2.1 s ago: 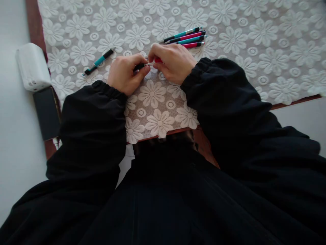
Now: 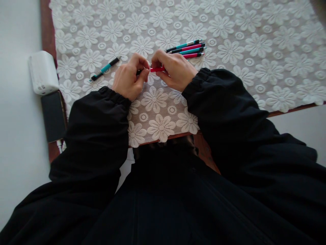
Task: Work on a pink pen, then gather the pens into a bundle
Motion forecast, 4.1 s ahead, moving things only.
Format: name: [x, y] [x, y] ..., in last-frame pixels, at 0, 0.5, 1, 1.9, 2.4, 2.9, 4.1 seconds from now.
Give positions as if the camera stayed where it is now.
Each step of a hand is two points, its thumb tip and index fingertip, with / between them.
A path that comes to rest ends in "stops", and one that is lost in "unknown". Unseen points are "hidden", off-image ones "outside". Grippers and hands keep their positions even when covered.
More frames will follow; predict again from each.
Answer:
left hand: [149, 73]/[152, 65] [153, 75]/[150, 68] [153, 73]/[151, 69] [152, 69]/[149, 68] [152, 71]/[149, 71] [154, 71]/[151, 71] [157, 74]/[153, 74]
right hand: [159, 73]/[152, 70] [157, 74]/[149, 68] [155, 70]/[152, 71] [153, 70]/[150, 72] [154, 74]/[152, 74] [154, 72]/[153, 73] [153, 72]/[154, 78]

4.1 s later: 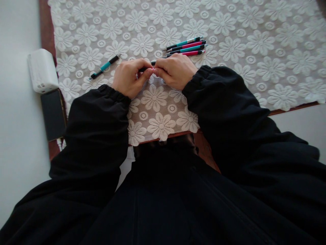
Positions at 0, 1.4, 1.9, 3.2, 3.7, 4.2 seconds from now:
left hand: [157, 71]/[153, 72] [158, 76]/[156, 67] [159, 75]/[156, 71] [150, 67]/[148, 67] [149, 65]/[153, 66] [152, 74]/[153, 67]
right hand: [153, 70]/[154, 76] [156, 74]/[157, 72] [157, 74]/[157, 72] [158, 66]/[157, 70] [157, 65]/[155, 69] [159, 67]/[157, 67]

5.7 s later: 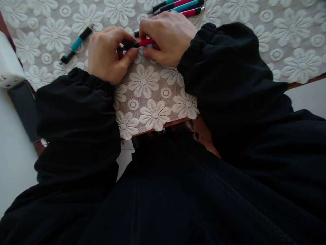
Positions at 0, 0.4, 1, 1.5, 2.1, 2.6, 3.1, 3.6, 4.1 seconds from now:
pink pen with black grip: [144, 43] [143, 43] [143, 43] [144, 44] [150, 20] [159, 13] [159, 18] [161, 24] [159, 23]
bundle of teal and pink pens: [178, 7] [178, 7] [178, 7] [178, 7] [178, 7] [178, 7] [175, 10] [177, 17] [168, 19]
left hand: [142, 58]/[142, 44] [141, 52]/[141, 43] [142, 53]/[140, 42] [142, 53]/[140, 43] [140, 49]/[137, 31] [135, 52]/[133, 27] [137, 47]/[133, 32] [133, 51]/[137, 42] [135, 50]/[138, 45]
right hand: [146, 53]/[143, 39] [146, 54]/[142, 40] [146, 56]/[143, 39] [146, 53]/[137, 39] [152, 22]/[143, 24] [157, 19]/[150, 13] [155, 31]/[144, 7] [165, 29]/[157, 15] [164, 28]/[148, 21]

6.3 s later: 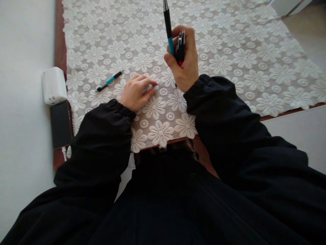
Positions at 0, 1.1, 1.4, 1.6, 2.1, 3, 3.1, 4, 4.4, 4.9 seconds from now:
bundle of teal and pink pens: hidden [159, 75] [159, 75] [160, 75] [160, 78] [160, 80] [160, 81] [159, 77] [158, 76] [158, 85]
left hand: [154, 91]/[158, 87] [149, 75]/[145, 69] [146, 73]/[144, 74] [144, 72]/[143, 71] [145, 74]/[145, 71] [149, 78]/[152, 75] [147, 80]/[152, 73] [157, 90]/[151, 49] [155, 89]/[155, 63] [154, 91]/[154, 77]

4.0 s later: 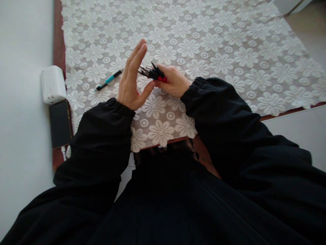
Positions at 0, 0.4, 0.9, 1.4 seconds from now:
bundle of teal and pink pens: [159, 76] [158, 74] [158, 83] [157, 83]
left hand: [158, 88]/[151, 46] [155, 87]/[155, 60] [154, 90]/[154, 75] [155, 91]/[154, 74]
right hand: [152, 83]/[149, 79] [154, 80]/[150, 74] [158, 87]/[152, 82] [159, 88]/[155, 82]

